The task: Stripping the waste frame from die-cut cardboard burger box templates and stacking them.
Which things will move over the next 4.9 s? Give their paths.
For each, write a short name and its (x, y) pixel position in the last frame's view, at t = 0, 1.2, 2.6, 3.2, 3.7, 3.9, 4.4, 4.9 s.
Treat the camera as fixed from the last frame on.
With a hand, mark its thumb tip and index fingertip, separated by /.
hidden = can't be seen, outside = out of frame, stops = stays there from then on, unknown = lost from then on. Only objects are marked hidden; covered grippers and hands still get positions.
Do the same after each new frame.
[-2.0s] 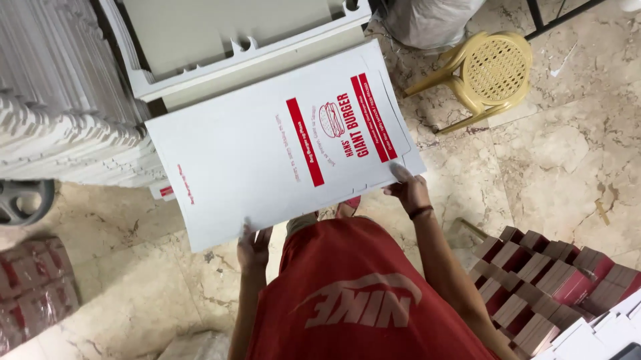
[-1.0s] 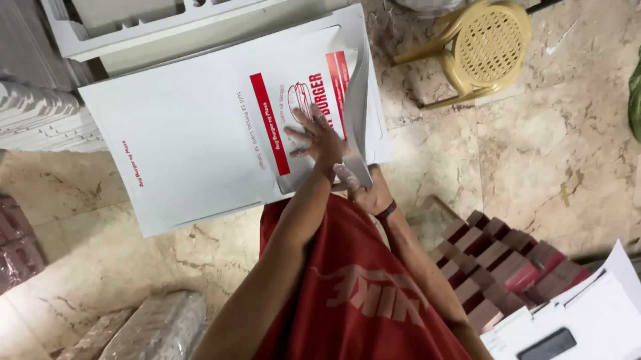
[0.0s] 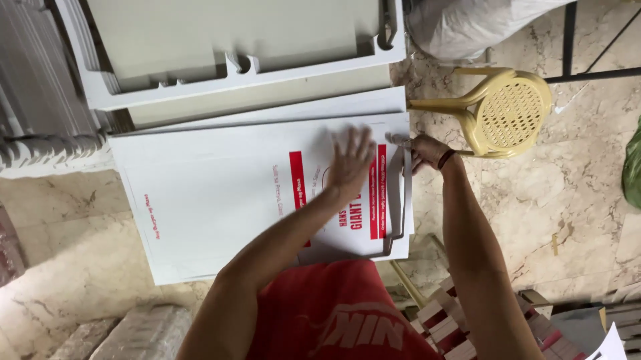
white printed burger box template sheets: (262, 197) (270, 196) (285, 187) (284, 185) (288, 187) (284, 195) (282, 198) (277, 204)
white cardboard waste frame: (301, 264) (286, 271) (306, 264) (309, 259) (309, 261) (312, 264) (312, 255) (306, 272)
left hand: (353, 174)/(372, 143) (300, 212)/(319, 195) (299, 242)/(324, 239) (298, 245)/(328, 236) (294, 246)/(332, 234) (297, 247)/(333, 235) (298, 247)/(316, 238) (278, 261)/(301, 240)
right hand: (390, 140)/(400, 162) (429, 244)/(420, 245) (310, 248)/(317, 245) (311, 252)/(308, 253) (311, 251)/(304, 260) (307, 252)/(297, 265) (299, 250)/(296, 263) (305, 267)/(304, 267)

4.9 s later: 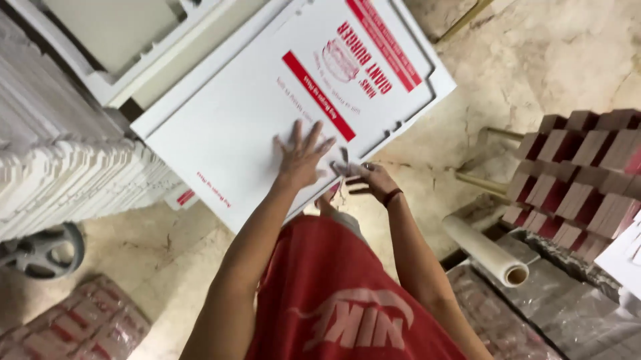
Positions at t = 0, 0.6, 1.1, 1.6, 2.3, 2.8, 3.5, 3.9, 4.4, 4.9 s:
white printed burger box template sheets: (295, 110) (300, 110) (296, 107) (297, 107) (298, 106) (299, 123) (289, 130) (280, 125) (301, 112) (315, 147)
white cardboard waste frame: (356, 165) (362, 158) (364, 155) (374, 147) (365, 152) (355, 166) (343, 171) (330, 173) (354, 166) (380, 180)
left hand: (324, 165)/(335, 134) (251, 226)/(262, 197) (266, 218)/(267, 187) (393, 136)/(388, 127) (359, 164)/(362, 138) (247, 224)/(257, 191) (239, 203)/(261, 178) (221, 198)/(247, 161) (224, 126)/(210, 91) (227, 185)/(229, 177)
right hand: (351, 158)/(354, 165) (377, 147)/(379, 140) (403, 113)/(412, 115) (416, 117)/(410, 113) (428, 109)/(417, 104) (276, 220)/(273, 223) (262, 219)/(256, 227) (221, 224)/(215, 232) (256, 222)/(262, 227) (343, 252)/(344, 249)

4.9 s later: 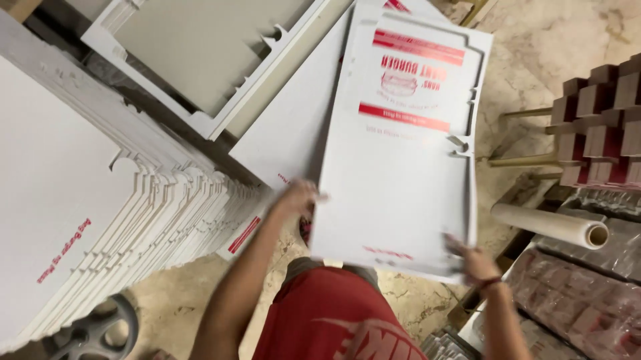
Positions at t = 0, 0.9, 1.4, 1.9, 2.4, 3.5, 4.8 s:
white printed burger box template sheets: (399, 145) (462, 193) (372, 138) (357, 132) (366, 111) (357, 112) (361, 111)
white cardboard waste frame: (473, 155) (524, 141) (349, 63) (311, 79) (326, 61) (422, 146) (432, 141)
left hand: (329, 198)/(322, 194) (359, 219)/(359, 212) (369, 209)/(359, 199) (377, 204)/(368, 198) (456, 105)/(436, 103) (466, 60)/(451, 22) (451, 64)/(447, 35)

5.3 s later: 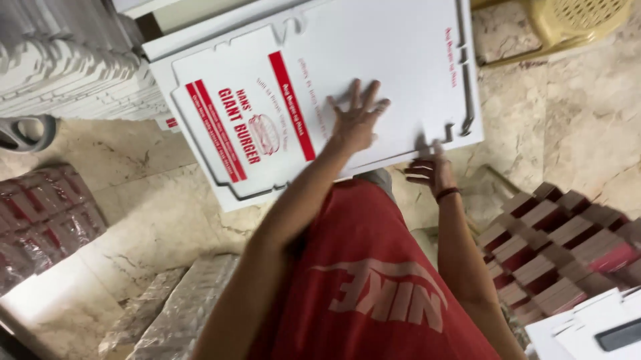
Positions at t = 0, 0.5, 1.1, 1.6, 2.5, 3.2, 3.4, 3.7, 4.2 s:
white printed burger box template sheets: (320, 98) (319, 101) (326, 107) (331, 108) (329, 103) (341, 105) (330, 103) stops
white cardboard waste frame: (353, 173) (354, 180) (375, 186) (362, 178) (356, 175) (362, 185) (356, 182) (343, 183) (317, 39)
left hand: (374, 138)/(387, 105) (333, 166)/(353, 127) (342, 148)/(361, 128) (241, 160)/(203, 154) (233, 176)/(205, 168) (203, 178)/(206, 191) (161, 174)/(166, 182) (116, 166)/(113, 170) outside
right hand: (434, 140)/(416, 156) (356, 166)/(346, 181) (351, 170)/(341, 193) (358, 169)/(348, 180) (476, 96)/(480, 88) (498, 41)/(499, 52) (520, 11)/(517, 19) outside outside

